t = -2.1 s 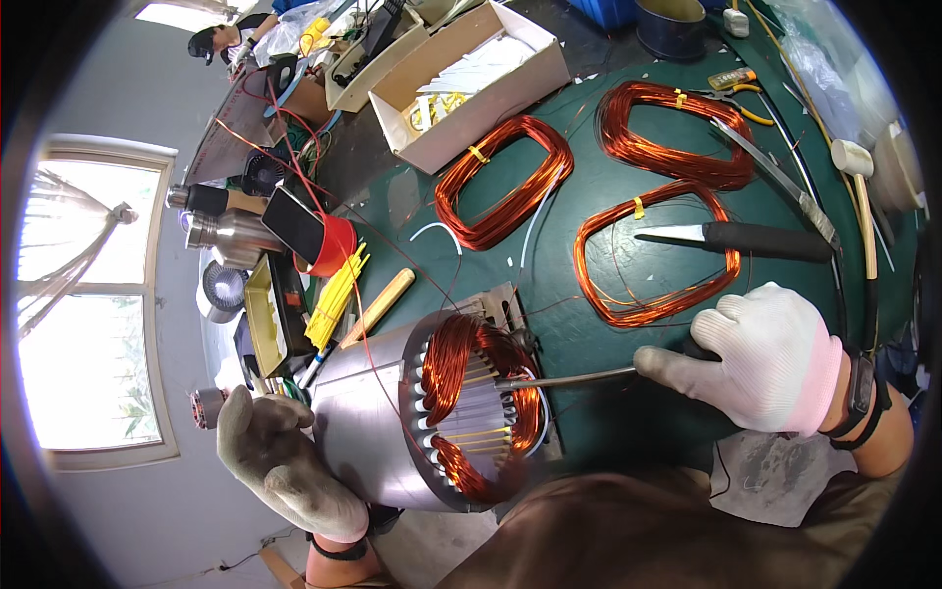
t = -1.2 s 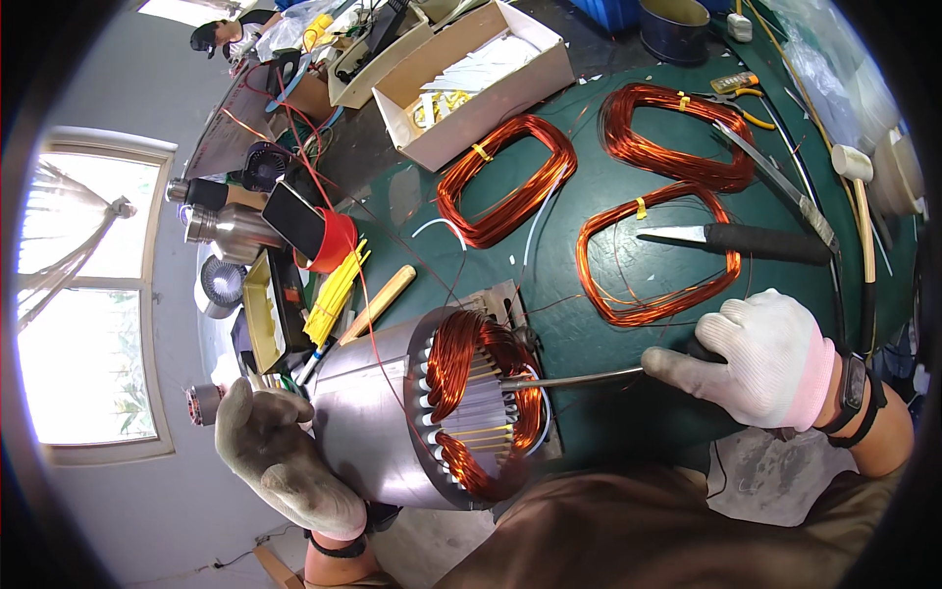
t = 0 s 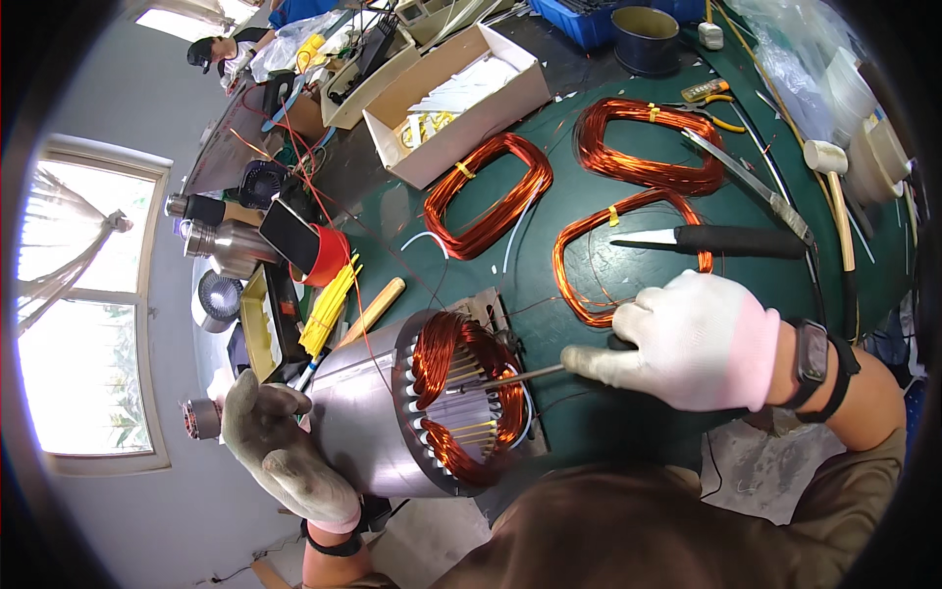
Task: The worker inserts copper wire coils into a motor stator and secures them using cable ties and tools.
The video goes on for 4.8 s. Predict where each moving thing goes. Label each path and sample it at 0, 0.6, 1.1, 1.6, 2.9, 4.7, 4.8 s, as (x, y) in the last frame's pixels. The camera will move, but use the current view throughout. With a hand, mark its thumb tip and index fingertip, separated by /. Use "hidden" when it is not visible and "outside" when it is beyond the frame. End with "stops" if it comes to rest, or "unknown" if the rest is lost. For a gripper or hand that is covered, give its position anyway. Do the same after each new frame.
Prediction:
steel motor stator with copper windings: (409, 405) (374, 420) (384, 414) (398, 406) (416, 406) stops
metal pressing rod with black handle: (552, 370) (688, 314) (654, 323) (627, 335) (605, 315) hidden hidden
left hand: (268, 465)/(243, 367) (451, 566)/(401, 564) outside/(352, 575) (380, 585)/(347, 566) (333, 291)/(330, 293) (401, 403)/(398, 407) (408, 403)/(404, 406)
right hand: (629, 367)/(584, 353) (664, 348)/(684, 322) (668, 384)/(670, 351) (620, 378)/(602, 315) (627, 412)/(631, 405) (699, 339)/(699, 307) (659, 343)/(659, 316)

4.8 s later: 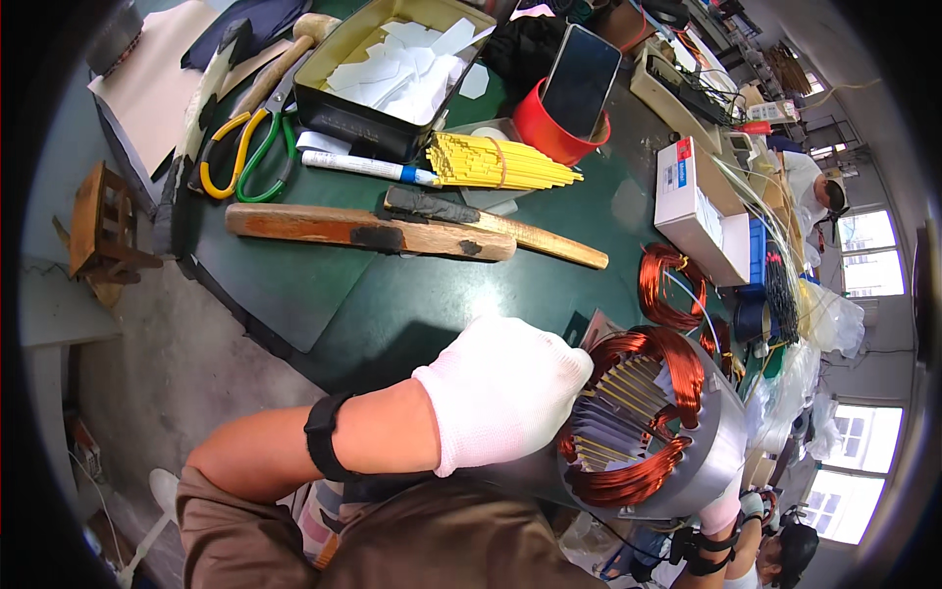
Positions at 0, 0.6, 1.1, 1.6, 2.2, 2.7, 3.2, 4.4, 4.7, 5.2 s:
metal pressing rod with black handle: hidden (692, 440) (657, 428) (662, 430) (668, 435) (683, 443) (655, 456) stops
worn wooden paddle with black patch: (371, 233) (371, 233) (371, 233) (371, 233) (371, 233) (371, 233) (371, 233) (371, 233) (379, 227) (367, 285)
left hand: (568, 390)/(547, 385) (552, 365)/(511, 342) (510, 331)/(474, 321) (495, 324)/(474, 304) (492, 315)/(473, 294) (514, 327)/(488, 311) (411, 281)/(405, 245) (405, 292)/(402, 244) (425, 292)/(429, 241) (422, 250)/(419, 228)
right hand: (685, 463)/(690, 450) (682, 442)/(687, 442) (667, 451)/(678, 449) (682, 455)/(684, 451) (685, 456)/(686, 452) (699, 460)/(700, 455) (657, 469)/(671, 464) (655, 465)/(671, 463) (663, 469)/(677, 466) (664, 466)/(679, 461)

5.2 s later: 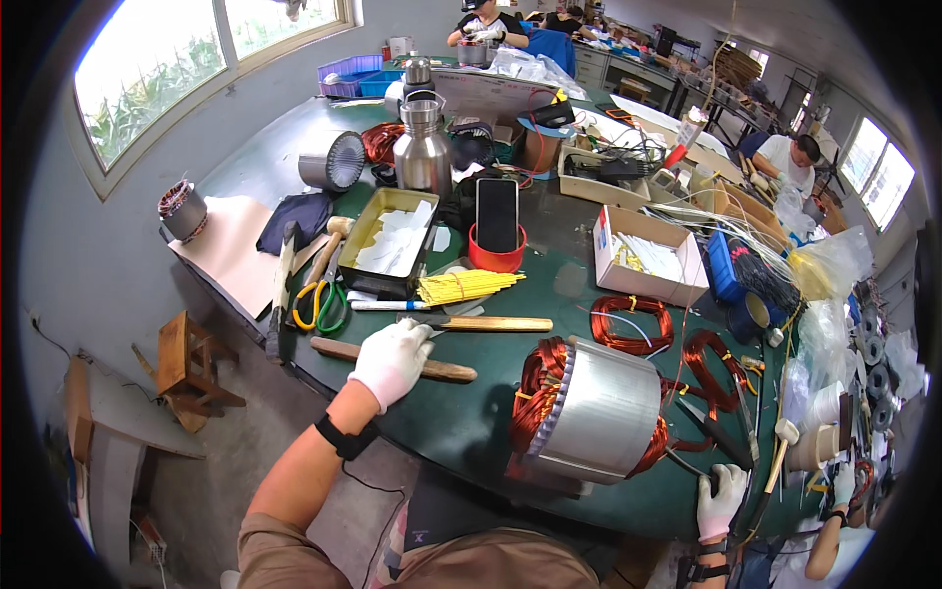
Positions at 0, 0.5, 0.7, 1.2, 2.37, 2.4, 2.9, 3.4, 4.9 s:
steel motor stator with copper windings: (592, 411) (592, 411) (592, 411) (587, 402) (588, 409) (589, 408) (587, 407) (598, 411) (477, 380)
thin yellow slot wedge strip: (524, 395) (524, 395) (524, 395) (524, 395) (538, 393) (541, 393) (550, 391) hidden hidden
flat gray pushing stick: (436, 334) (449, 340) (454, 342) (468, 348) (521, 396) (524, 397) (531, 396) (433, 356) (433, 356)
worn wooden paddle with black patch: (395, 361) (373, 360) stops
wooden stick with black taped end: (480, 322) (475, 338) (474, 341) (470, 335) (454, 343) stops
left hand: (430, 346)/(427, 335) (434, 346)/(434, 342) (437, 351)/(441, 344) (434, 350)/(438, 344) (502, 406)/(493, 394) (505, 408)/(496, 396) (506, 411)/(501, 397) (507, 429)/(507, 384) (494, 401)/(513, 361)
right hand: (706, 482)/(718, 472) (707, 483)/(718, 470) (714, 470)/(725, 450) (709, 365)/(702, 350) (702, 377)/(715, 345) (703, 376)/(716, 345) (702, 379)/(714, 351) (729, 437)/(719, 416) (713, 503)/(715, 492)

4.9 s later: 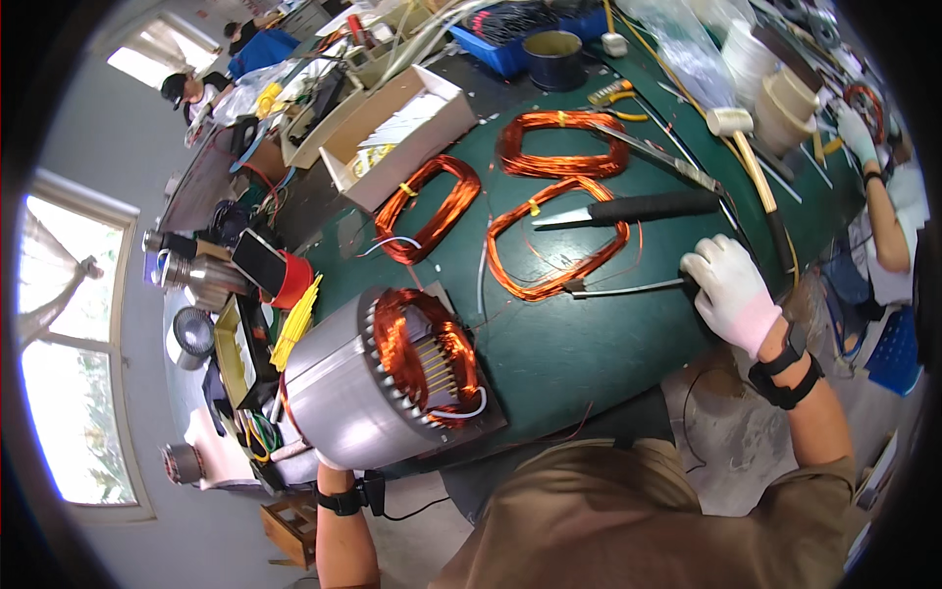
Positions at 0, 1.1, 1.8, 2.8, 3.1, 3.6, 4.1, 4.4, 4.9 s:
steel motor stator with copper windings: (380, 377) (469, 313) (477, 307) (429, 343) (436, 337) (432, 332) (438, 341) stops
metal pressing rod with black handle: (662, 286) hidden hidden (511, 334) (515, 324) (513, 320) (517, 332) (510, 310) (514, 306)
left hand: (369, 403)/(356, 356) (391, 360)/(380, 324) (386, 360)/(378, 328) (376, 361)/(368, 322) (379, 356)/(374, 321) (380, 357)/(374, 316) (378, 356)/(376, 322) stops
right hand: (707, 282)/(696, 272) (548, 285)/(540, 267) (590, 276)/(574, 255) (499, 324)/(542, 291) (504, 318)/(542, 287) (503, 311)/(542, 280) (506, 321)/(549, 286) (518, 320)/(562, 289) (526, 315)/(569, 286)

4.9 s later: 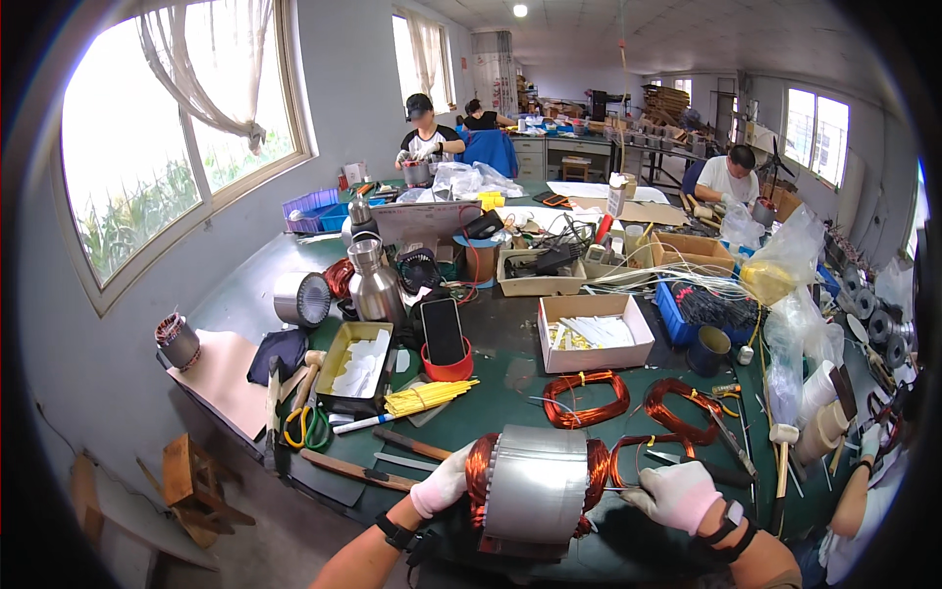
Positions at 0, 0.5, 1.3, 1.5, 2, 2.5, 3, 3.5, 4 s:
steel motor stator with copper windings: (534, 484) (533, 486) (535, 484) (531, 485) (489, 478) (489, 483) (495, 484) (523, 481) (540, 482)
metal pressing rod with black handle: (617, 489) (618, 489) (619, 488) (620, 489) (630, 483) (652, 487) (645, 502) (617, 489) (657, 488)
left hand: (488, 467)/(500, 441) (488, 464)/(499, 438) (490, 475)/(500, 444) (489, 480)/(487, 442) (444, 509)/(450, 479) (452, 513)/(456, 488) (459, 515)/(464, 494) (477, 487)/(486, 469) (497, 475)/(506, 454)
right hand: (624, 497)/(654, 492) (625, 496)/(652, 489) (634, 494)/(656, 486) (635, 493)/(656, 487) (638, 494)/(661, 492) (660, 501)/(681, 495) (648, 516)/(670, 511) (620, 497)/(643, 494) (658, 499)/(677, 495)

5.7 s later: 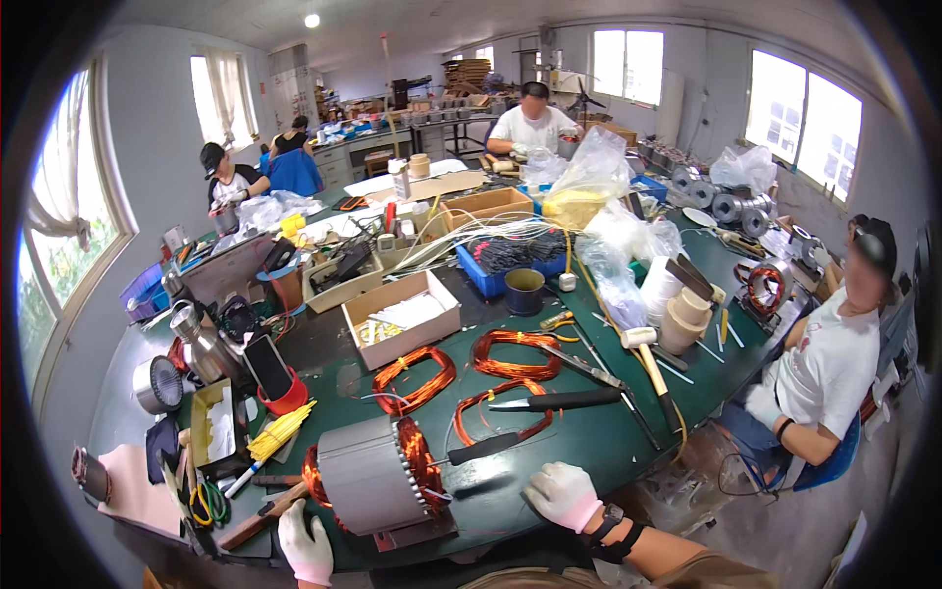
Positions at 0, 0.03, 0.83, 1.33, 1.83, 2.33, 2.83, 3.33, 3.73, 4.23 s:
left hand: (313, 525)/(300, 506) (311, 526)/(298, 507) (308, 522)/(298, 505) (311, 523)/(302, 509) (320, 516)/(311, 503) (314, 528)/(304, 515) (311, 522)/(302, 509) (313, 517)/(303, 503) (324, 514)/(313, 498) (291, 426)/(283, 421)
right hand: (525, 488)/(537, 489) (523, 489)/(535, 489) (526, 488)/(536, 489) (529, 488)/(544, 490) (541, 482)/(549, 483) (531, 483)/(539, 484) (524, 486)/(535, 485) (528, 485)/(539, 487) (550, 477)/(556, 478) (543, 477)/(549, 477)

